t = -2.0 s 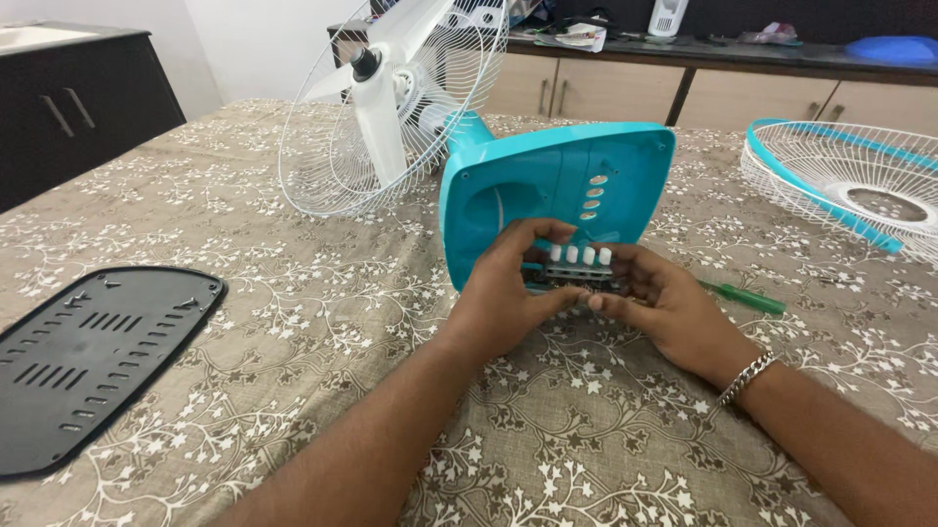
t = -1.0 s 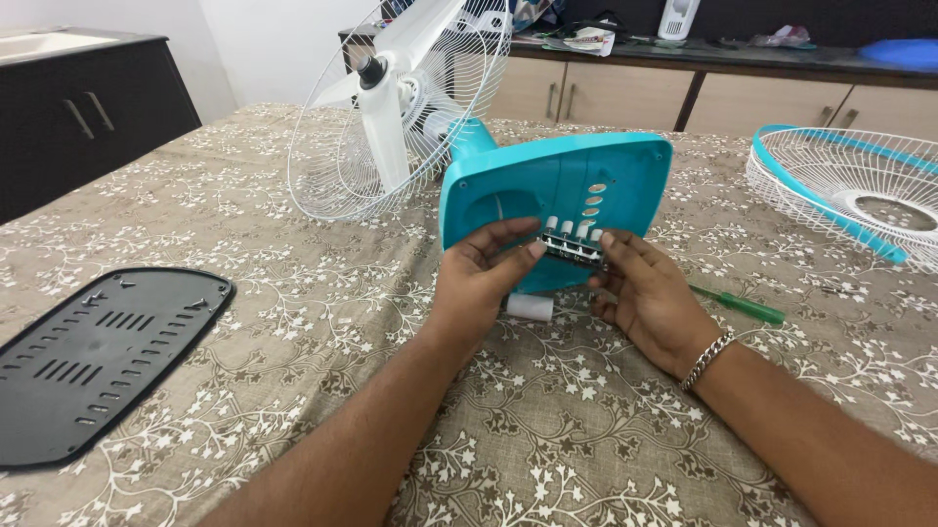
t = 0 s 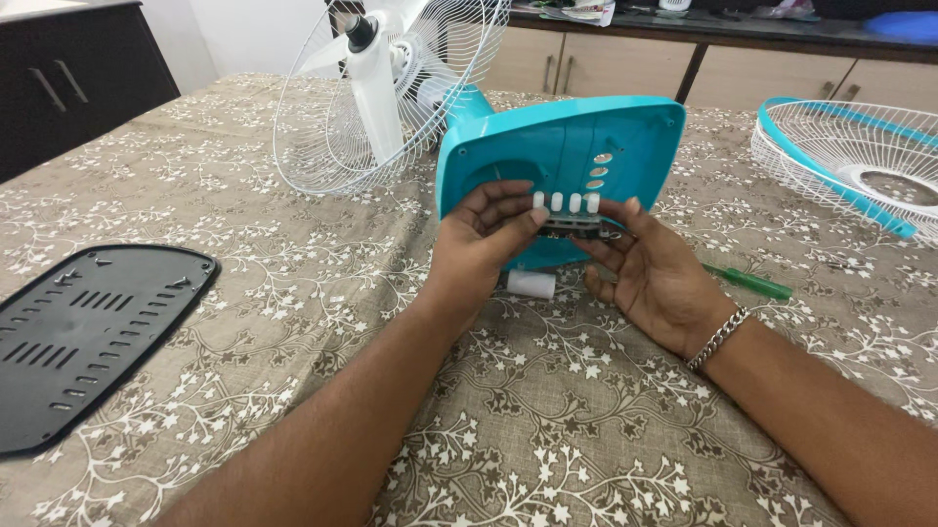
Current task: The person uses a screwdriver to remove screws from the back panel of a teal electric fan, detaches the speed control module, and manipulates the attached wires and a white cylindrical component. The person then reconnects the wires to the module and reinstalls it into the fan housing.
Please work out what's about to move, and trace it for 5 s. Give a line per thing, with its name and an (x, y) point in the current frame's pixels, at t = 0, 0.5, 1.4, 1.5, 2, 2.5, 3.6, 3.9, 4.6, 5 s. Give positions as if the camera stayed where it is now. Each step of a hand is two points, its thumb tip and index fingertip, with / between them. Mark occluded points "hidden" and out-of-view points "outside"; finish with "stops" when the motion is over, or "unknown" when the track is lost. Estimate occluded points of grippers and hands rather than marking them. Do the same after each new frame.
black speed switch module with white buttons: (569, 218) (569, 222) (612, 221) (644, 230) (651, 255) (651, 287) (641, 277) (634, 277) hidden hidden
white cylindrical capacitor with wires: (531, 284) (531, 284) (531, 284) (535, 285) (556, 290) (550, 256) (557, 245) (570, 257) (599, 325) (634, 329)
left hand: (537, 220)/(531, 192) (542, 219)/(532, 198) (557, 236)/(549, 215) (570, 267)/(557, 234) (562, 310)/(578, 260) (572, 270)/(564, 226) (581, 271)/(540, 196) (597, 285)/(554, 217) (572, 232)/(576, 230) (564, 242)/(575, 231)
right hand: (633, 208)/(593, 209) (600, 239)/(593, 216) (654, 200)/(632, 204) (682, 194)/(654, 199) (631, 267)/(631, 238) (689, 213)/(662, 236) (645, 299)/(645, 268) (627, 229)/(603, 220) (596, 246)/(574, 255) (595, 235)/(603, 256)

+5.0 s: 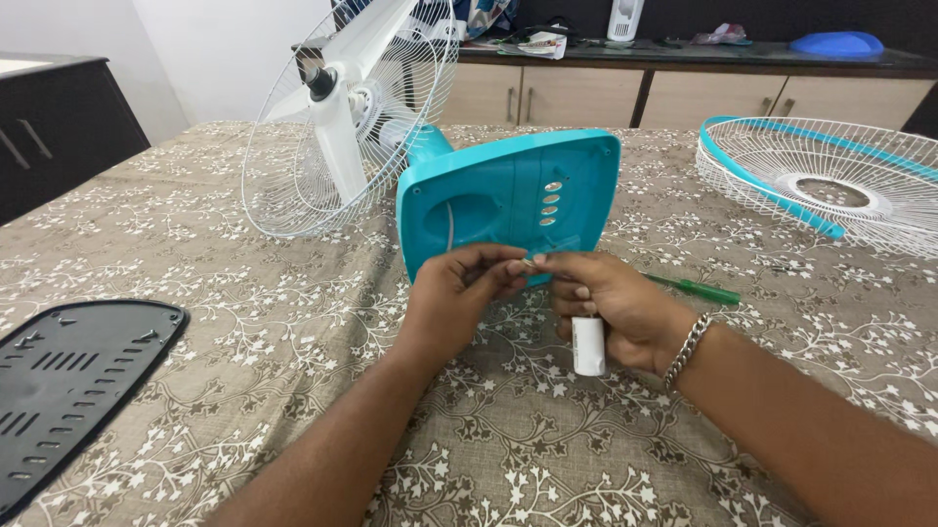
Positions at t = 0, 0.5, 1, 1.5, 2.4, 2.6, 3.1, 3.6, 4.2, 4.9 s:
white cylindrical capacitor with wires: (588, 346) (603, 343) (617, 340) (623, 343) (612, 342) (607, 333) (580, 338) (566, 338) (568, 347) (584, 342)
left hand: (516, 267)/(526, 255) (524, 281)/(522, 292) (519, 276)/(522, 263) (529, 279)/(524, 273) (518, 274)/(521, 262) (520, 269)/(512, 268) (509, 251)/(515, 260) (522, 262)/(525, 265) (523, 266)/(531, 269) (513, 263)/(515, 262)
right hand: (545, 258)/(554, 278) (547, 293)/(549, 283) (551, 267)/(555, 281) (553, 270)/(559, 283) (551, 269)/(550, 283) (545, 272)/(544, 282) (543, 253)/(530, 263) (543, 257)/(535, 266) (557, 251)/(542, 263) (539, 265)/(535, 263)

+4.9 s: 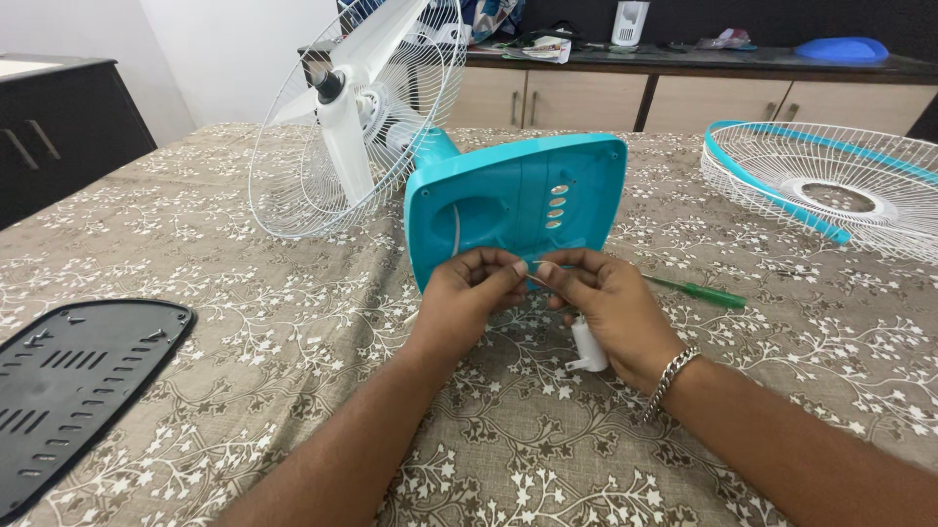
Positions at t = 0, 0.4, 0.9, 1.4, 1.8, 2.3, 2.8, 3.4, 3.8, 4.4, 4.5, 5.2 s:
white cylindrical capacitor with wires: (588, 346) (582, 347) (554, 344) (557, 340) (551, 340) (546, 339) (518, 324) (540, 328) (567, 282) (552, 298) (554, 300) (581, 330)
left hand: (517, 267)/(519, 266) (507, 255)/(520, 257) (485, 247)/(490, 248) (560, 306)/(533, 278) (543, 308)/(540, 311) (536, 303)/(530, 316) (530, 286)/(522, 289) (519, 267)/(518, 273) (511, 225)/(514, 238) (506, 230)/(509, 228) (507, 234)/(509, 229) (516, 242)/(521, 238)
right hand: (543, 268)/(539, 267) (546, 267)/(535, 274) (563, 261)/(536, 271) (570, 262)/(567, 258) (534, 294)/(534, 284) (543, 292)/(548, 276) (539, 299)/(529, 281) (545, 284)/(541, 292) (558, 227)/(550, 228) (562, 244)/(574, 217) (568, 239)/(574, 218) (538, 243)/(531, 259)

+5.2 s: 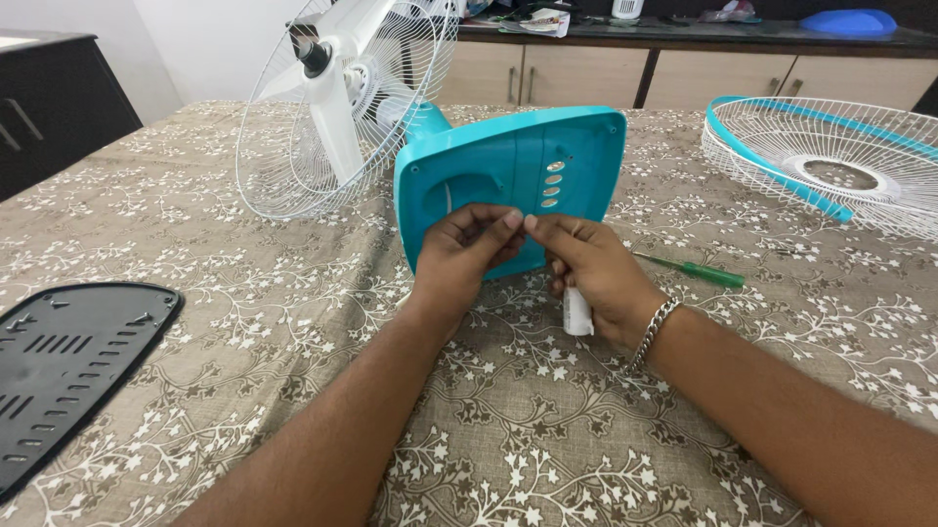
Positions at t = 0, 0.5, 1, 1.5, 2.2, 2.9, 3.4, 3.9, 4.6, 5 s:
white cylindrical capacitor with wires: (577, 310) (554, 310) (548, 309) (545, 308) (589, 313) (599, 290) (920, 164) (760, 199) (522, 252) (342, 304)
left hand: (510, 220)/(516, 216) (493, 215)/(495, 219) (484, 213)/(482, 214) (522, 228)/(516, 206) (519, 233)/(518, 230) (539, 220)/(533, 199) (708, 246)/(720, 224) (553, 220)/(557, 208) (370, 155)/(375, 170) (232, 226)/(250, 189)
right hand: (533, 221)/(525, 238) (544, 226)/(530, 220) (526, 259)/(517, 244) (540, 231)/(531, 224) (534, 240)/(527, 243) (561, 202)/(555, 212) outside unknown

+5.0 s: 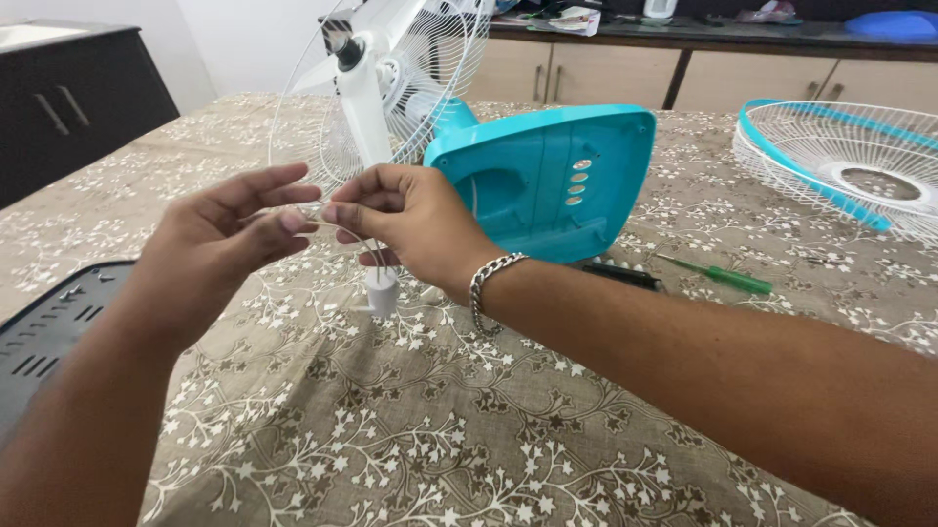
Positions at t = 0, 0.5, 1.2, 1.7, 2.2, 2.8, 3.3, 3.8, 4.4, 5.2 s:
white cylindrical capacitor with wires: (381, 291) (362, 304) (403, 307) (594, 300) (610, 298) hidden hidden (626, 320) (615, 325) (601, 333)
left hand: (286, 213)/(301, 180) (284, 231)/(302, 225) (331, 179)/(344, 184) (532, 219)/(533, 218) (551, 211)/(552, 208) (543, 228)/(538, 207) (528, 212)/(534, 222) (546, 230)/(540, 241) (543, 227)/(551, 256) (547, 227)/(547, 246)
right hand: (335, 208)/(335, 208) (312, 231)/(313, 230) (358, 197)/(347, 210) (549, 229)/(549, 234) (567, 225)/(568, 217) (566, 238)/(563, 232) (569, 234)/(568, 229) (565, 241)/(558, 244) (567, 240)/(568, 230) (567, 237)/(569, 251)

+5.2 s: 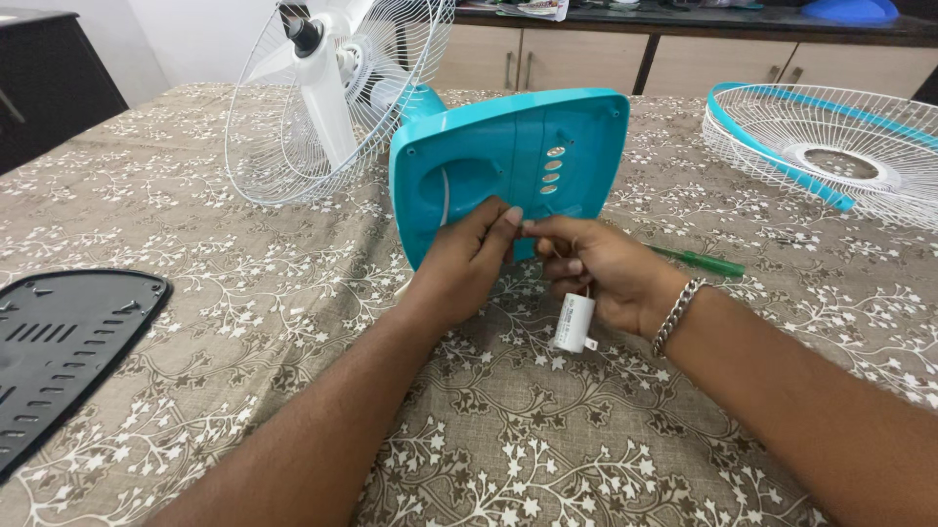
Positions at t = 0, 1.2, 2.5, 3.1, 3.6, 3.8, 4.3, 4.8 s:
left hand: (513, 214)/(514, 234) (498, 204)/(507, 245) (500, 205)/(511, 245) (513, 220)/(505, 218) (555, 269)/(538, 241) (539, 245)/(537, 237) (522, 227)/(521, 225) (520, 227)/(526, 250)
right hand: (535, 224)/(538, 238) (528, 230)/(531, 221) (535, 233)/(535, 226) (535, 224)/(548, 241) (556, 217)/(549, 218) (546, 209)/(542, 220) (542, 228)/(534, 235) (540, 241)/(542, 226)

